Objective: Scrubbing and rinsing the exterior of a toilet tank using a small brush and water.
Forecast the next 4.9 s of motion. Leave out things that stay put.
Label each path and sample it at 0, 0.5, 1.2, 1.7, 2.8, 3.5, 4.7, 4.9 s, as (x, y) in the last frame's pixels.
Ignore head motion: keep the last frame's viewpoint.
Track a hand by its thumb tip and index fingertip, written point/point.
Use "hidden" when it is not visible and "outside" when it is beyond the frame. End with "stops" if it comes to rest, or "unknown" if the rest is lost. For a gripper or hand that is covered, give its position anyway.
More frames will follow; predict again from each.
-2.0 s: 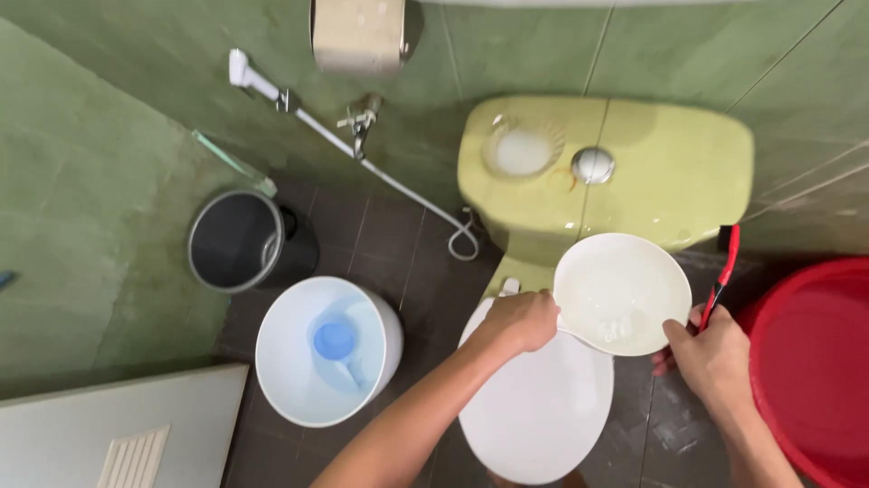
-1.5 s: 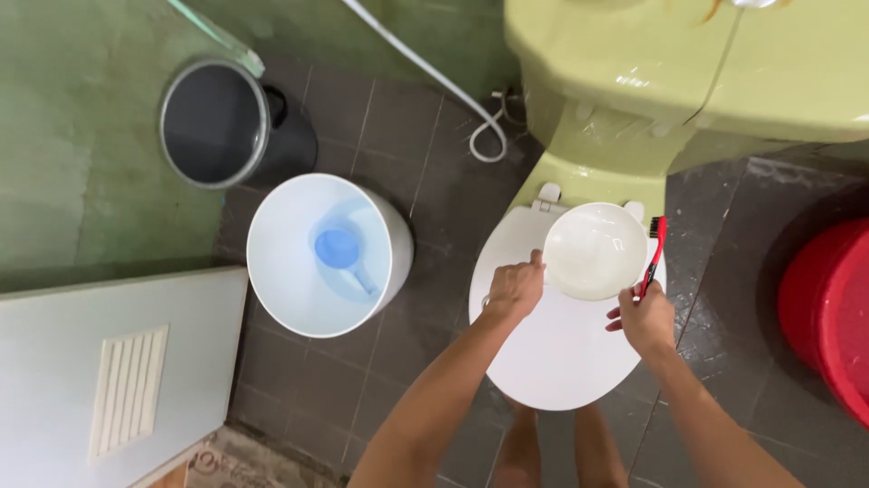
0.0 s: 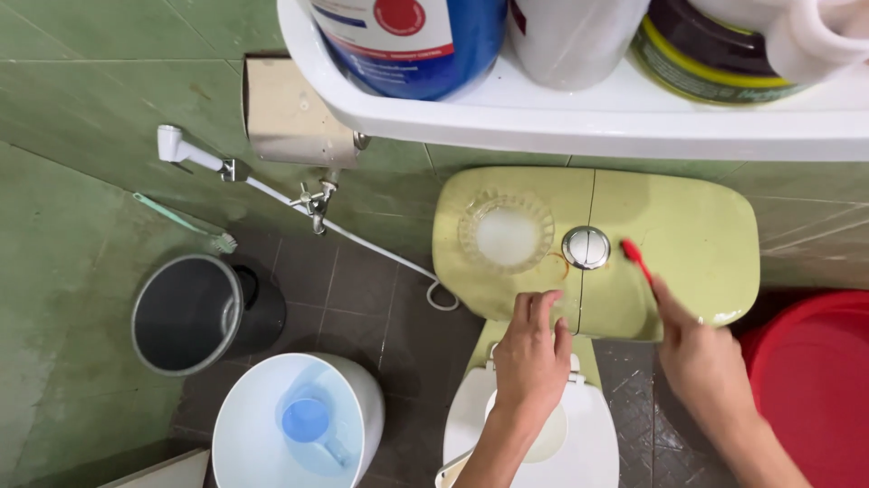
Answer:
red and black toothbrush: (654, 283) (617, 257) (671, 299) (668, 305) (748, 213) (681, 252) (650, 317) (668, 280)
left hand: (561, 324)/(555, 298) (566, 322)/(560, 299) (575, 323)/(570, 302) (605, 327)/(596, 303) (645, 284)/(638, 259) (571, 331)/(559, 309) (546, 406)/(533, 383) (519, 393)/(506, 370)
right hand: (657, 320)/(649, 287) (631, 295)/(616, 256) (686, 330)/(671, 291) (703, 314)/(736, 331) (745, 227)/(768, 252) (682, 266)/(709, 292) (680, 336)/(658, 308) (703, 299)/(692, 272)

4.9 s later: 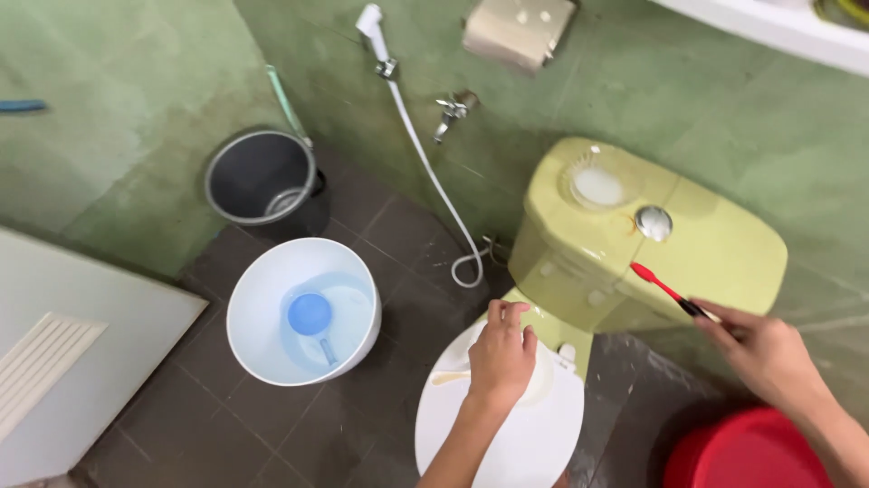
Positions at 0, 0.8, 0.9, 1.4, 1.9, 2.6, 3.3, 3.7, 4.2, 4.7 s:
red and black toothbrush: (682, 301) (653, 175) (646, 172) (638, 205) (589, 209) (546, 201) (657, 250) (666, 249) (635, 257) (593, 217)
left hand: (529, 327)/(525, 308) (569, 215)/(553, 195) (564, 223)/(549, 204) (538, 301)/(523, 283) (556, 346)/(539, 326) (579, 339)/(561, 323) (592, 344)/(573, 328) (607, 345)/(590, 326) (610, 340)/(592, 323) (568, 310)/(552, 292)
right hand: (706, 322)/(703, 302) (672, 183)/(664, 173) (660, 182)/(653, 167) (674, 209)/(654, 199) (634, 200)/(590, 197) (581, 192)/(571, 194) (678, 233)/(673, 236) (680, 225)/(661, 233) (665, 238)/(643, 249) (607, 192)/(593, 196)

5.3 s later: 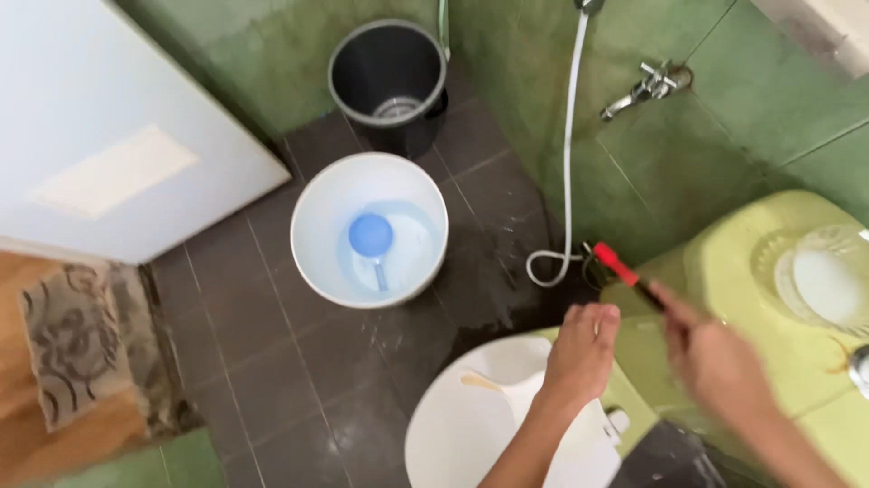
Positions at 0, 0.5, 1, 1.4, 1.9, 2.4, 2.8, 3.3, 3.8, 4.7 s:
red and black toothbrush: (642, 289) (507, 283) (497, 255) (509, 255) (516, 252) (524, 246) (528, 247) (516, 242) (625, 258) (515, 272)
small metal shut-off valve: (588, 251) (588, 251) (588, 251) (579, 265) (590, 281) (605, 297) (589, 274) (588, 249) (588, 249) (596, 282)
left hand: (608, 313)/(606, 310) (518, 275)/(518, 288) (503, 253)/(502, 264) (514, 253)/(512, 263) (521, 251)/(518, 261) (529, 245)/(524, 255) (533, 247)/(528, 257) (522, 241)/(523, 249) (633, 257)/(631, 264) (522, 269)/(521, 281)
right hand: (666, 320)/(655, 288) (574, 316)/(581, 309) (584, 288)/(589, 281) (592, 284)/(591, 279) (585, 284)/(589, 285) (598, 298)/(607, 298) (582, 288)/(598, 294) (548, 265)/(546, 280) (589, 293)/(585, 289) (591, 294)/(594, 290)

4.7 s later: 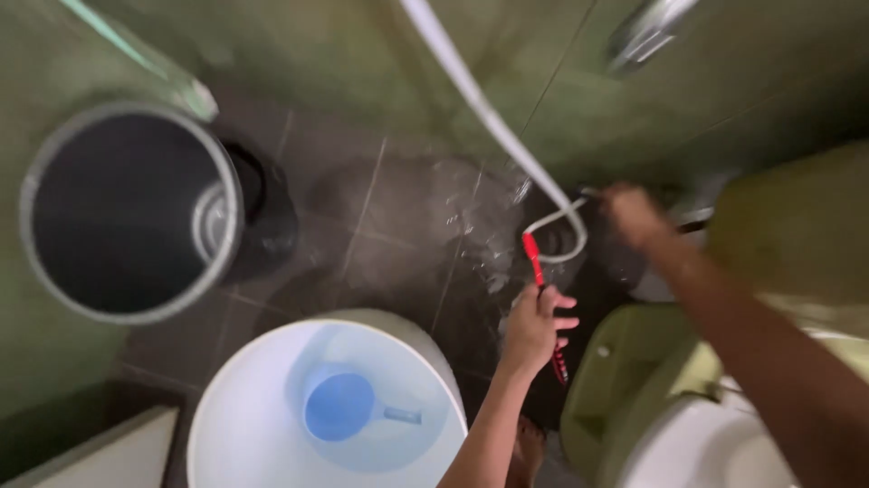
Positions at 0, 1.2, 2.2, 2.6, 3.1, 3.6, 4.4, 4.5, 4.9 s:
red and black toothbrush: (543, 297) (540, 276) (541, 273) (547, 280) (643, 316) outside outside outside outside
small metal shut-off valve: (600, 194) (607, 193) (621, 197) (592, 194) (605, 174) stops
left hand: (550, 290)/(558, 297) (545, 270)/(554, 271) (546, 267)/(556, 271) (553, 272)/(561, 269) (674, 315)/(669, 326) outside outside outside outside
right hand: (605, 209)/(603, 202) (604, 209)/(608, 198) (605, 203)/(612, 190) (583, 206)/(605, 199) (673, 367)/(632, 367) outside outside outside outside

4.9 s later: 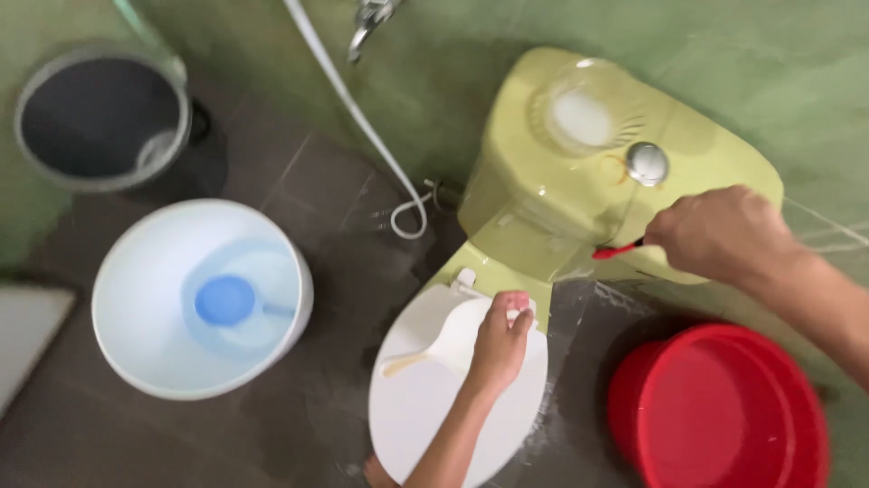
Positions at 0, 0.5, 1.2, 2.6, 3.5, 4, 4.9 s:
red and black toothbrush: (637, 244) (614, 199) (674, 231) (683, 253) (690, 174) (689, 158) (711, 154)
left hand: (527, 308)/(523, 295) (543, 285)/(533, 271) (588, 301)/(573, 290) (784, 294)/(771, 276) (736, 253)/(743, 234) (689, 271)/(691, 255) (663, 258)/(652, 241)
right hand: (671, 247)/(662, 243) (636, 184)/(650, 176) (702, 209)/(705, 201) (704, 251)/(677, 274) (693, 187)/(659, 209) (695, 163)/(663, 189) (709, 166)/(665, 189)

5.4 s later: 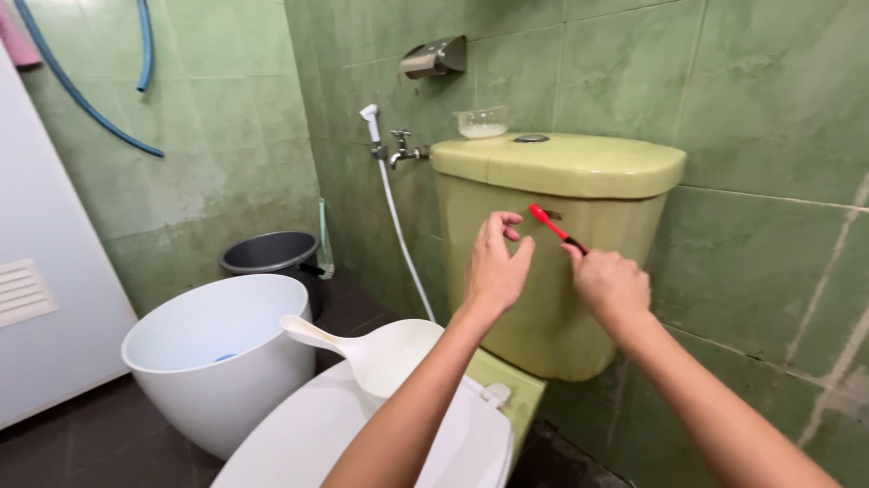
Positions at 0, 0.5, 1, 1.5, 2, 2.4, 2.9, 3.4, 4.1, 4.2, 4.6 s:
red and black toothbrush: (566, 239) (554, 212) (584, 203) (607, 134) (574, 153) (569, 130) (589, 293) (666, 308) (633, 199) (644, 237) (626, 320)
small fluted glass bowl: (482, 122) (482, 122) (482, 122) (482, 122) (503, 149) (499, 146) (526, 312) (637, 368) (587, 337) (584, 342) (583, 354)
left hand: (529, 240)/(514, 223) (512, 250)/(498, 230) (494, 257)/(482, 236) (474, 180)/(466, 168) (501, 156)/(498, 149) (486, 147)/(487, 146) (519, 311)/(487, 286) (602, 357)/(651, 367) (550, 316)/(594, 332) (546, 321)/(589, 338) (542, 333)/(591, 350)
right hand: (576, 242)/(606, 268) (562, 220)/(592, 239) (591, 207)/(627, 230) (586, 168)/(622, 181) (557, 177)/(581, 192) (543, 127)/(556, 167) (574, 295)/(566, 315) (673, 353)/(691, 346) (652, 216)/(674, 219) (665, 248)/(693, 244) (629, 324)/(684, 333)

